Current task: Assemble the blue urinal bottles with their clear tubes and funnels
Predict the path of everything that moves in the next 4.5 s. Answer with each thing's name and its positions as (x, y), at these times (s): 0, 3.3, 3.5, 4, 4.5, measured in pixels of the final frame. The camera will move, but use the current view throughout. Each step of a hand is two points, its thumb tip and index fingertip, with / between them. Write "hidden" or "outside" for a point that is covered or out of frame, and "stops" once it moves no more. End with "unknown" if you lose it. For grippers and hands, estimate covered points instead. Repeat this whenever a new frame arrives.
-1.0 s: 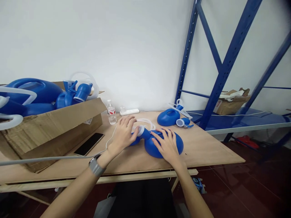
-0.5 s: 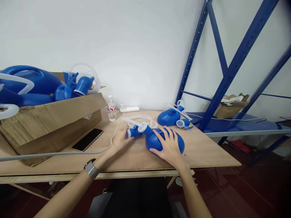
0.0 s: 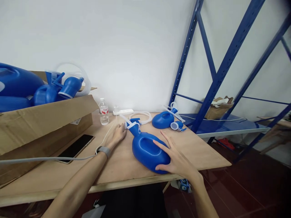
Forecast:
blue urinal bottle: (150, 151) (124, 116) (121, 116) stops
blue funnel with handle: (131, 124) (136, 112) stops
blue funnel with handle: (178, 125) (159, 129) (149, 132) (133, 133) (136, 132)
clear flexible tube: (175, 113) (169, 115) (170, 116) (168, 123) (168, 123)
clear round lid with strap: (174, 126) (151, 133) (142, 132) (128, 132) (130, 131)
left hand: (127, 128)/(126, 125) (123, 127)/(122, 115) (121, 126)/(115, 115) (132, 136)/(131, 126) (124, 139)/(130, 137)
right hand: (156, 167)/(153, 141) (155, 144)/(148, 135) (153, 142)/(145, 128) (132, 143)/(131, 128) (135, 142)/(135, 127)

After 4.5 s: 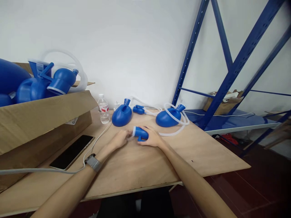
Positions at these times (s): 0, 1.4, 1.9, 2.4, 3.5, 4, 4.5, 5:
blue funnel with handle: (141, 133) (136, 137) (135, 136) (135, 138) (137, 137) (140, 132) (141, 134) (140, 135)
clear round lid with strap: (134, 131) (131, 135) (130, 133) (127, 136) (128, 134) (126, 153) stops
white plastic rim ring: hidden hidden hidden hidden hidden (134, 128) (134, 130) (128, 129)
left hand: (128, 140)/(134, 137) (130, 126)/(131, 131) unknown
right hand: (139, 143)/(139, 126) (132, 147)/(132, 128) (132, 146)/(132, 129) (131, 150)/(130, 130) (132, 147)/(132, 128) (136, 142)/(137, 125) (136, 144)/(136, 127) (138, 148)/(136, 128)

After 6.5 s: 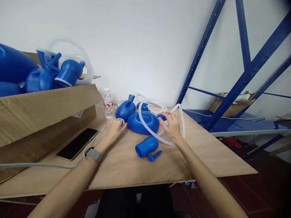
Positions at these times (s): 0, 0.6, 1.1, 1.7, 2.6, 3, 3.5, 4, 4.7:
clear flexible tube: (161, 138) (161, 138) (162, 140) (162, 142) (167, 134) (169, 133) (180, 126) stops
left hand: (126, 123)/(122, 127) (136, 129)/(133, 114) (140, 135)/(133, 114) (141, 136)/(134, 115) (140, 135)/(133, 115) (140, 135)/(133, 115) (140, 135)/(134, 115) stops
right hand: (160, 117)/(159, 112) (160, 112)/(157, 113) (157, 113)/(156, 115) (158, 105)/(157, 109) (178, 105)/(182, 99) (168, 109)/(165, 111) (161, 112)/(162, 112) (161, 108)/(163, 114) (174, 102)/(169, 108)

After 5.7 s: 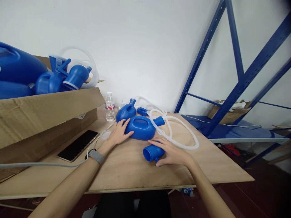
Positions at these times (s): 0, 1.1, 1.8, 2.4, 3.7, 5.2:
blue urinal bottle: (140, 128) (144, 122) stops
blue funnel with handle: (154, 152) (151, 135) (150, 136) (149, 137) (150, 138) (145, 134)
clear flexible tube: (177, 133) (177, 133) (177, 133) (177, 133) (180, 152) (169, 144)
white plastic rim ring: hidden (125, 128) (138, 131) (139, 132) (138, 134) (132, 129)
left hand: (133, 131)/(130, 118) (126, 131)/(127, 127) (143, 135)/(143, 125) (143, 138)/(141, 124) (142, 137)/(141, 127) (137, 126)/(135, 130)
right hand: (157, 167)/(149, 141) (147, 132)/(149, 129) (143, 136)/(145, 131) (154, 125)/(147, 128) (150, 132)/(158, 136) (153, 130)/(158, 136)

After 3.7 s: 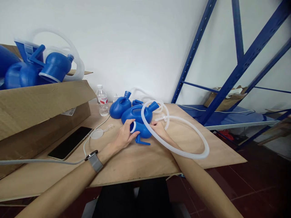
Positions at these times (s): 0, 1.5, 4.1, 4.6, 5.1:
blue funnel with handle: (141, 130) (138, 126) (135, 125) (135, 125) (132, 121)
clear flexible tube: (175, 142) (164, 134) hidden (164, 122) hidden
white plastic rim ring: (133, 127) (127, 122) (123, 119) (125, 122) (117, 118)
left hand: (137, 130)/(135, 119) (131, 119)/(130, 123) (127, 116)/(127, 120) (129, 123)/(128, 117) (119, 113)/(120, 121)

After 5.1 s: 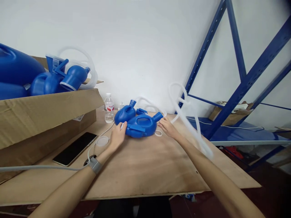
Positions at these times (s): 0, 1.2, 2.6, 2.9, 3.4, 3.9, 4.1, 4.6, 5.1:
blue funnel with handle: (136, 130) (137, 136) (138, 143) (141, 135) (142, 136) (143, 138) (143, 136) (143, 135) (144, 134)
clear round lid with strap: (102, 141) (102, 141) (102, 141) (102, 141) (102, 141) (102, 141) (102, 141) (99, 141) (129, 131)
white plastic rim ring: (122, 126) (127, 131) (133, 129) (139, 123) (141, 123) (142, 125) (142, 123) (136, 127) (137, 128)
left hand: (125, 122)/(124, 130) (131, 128)/(130, 131) (130, 129)/(131, 127) (137, 137)/(135, 123) (145, 150)/(138, 122) (144, 151)/(139, 123) (145, 150)/(138, 122) (120, 133)/(116, 129) (129, 130)/(128, 135)

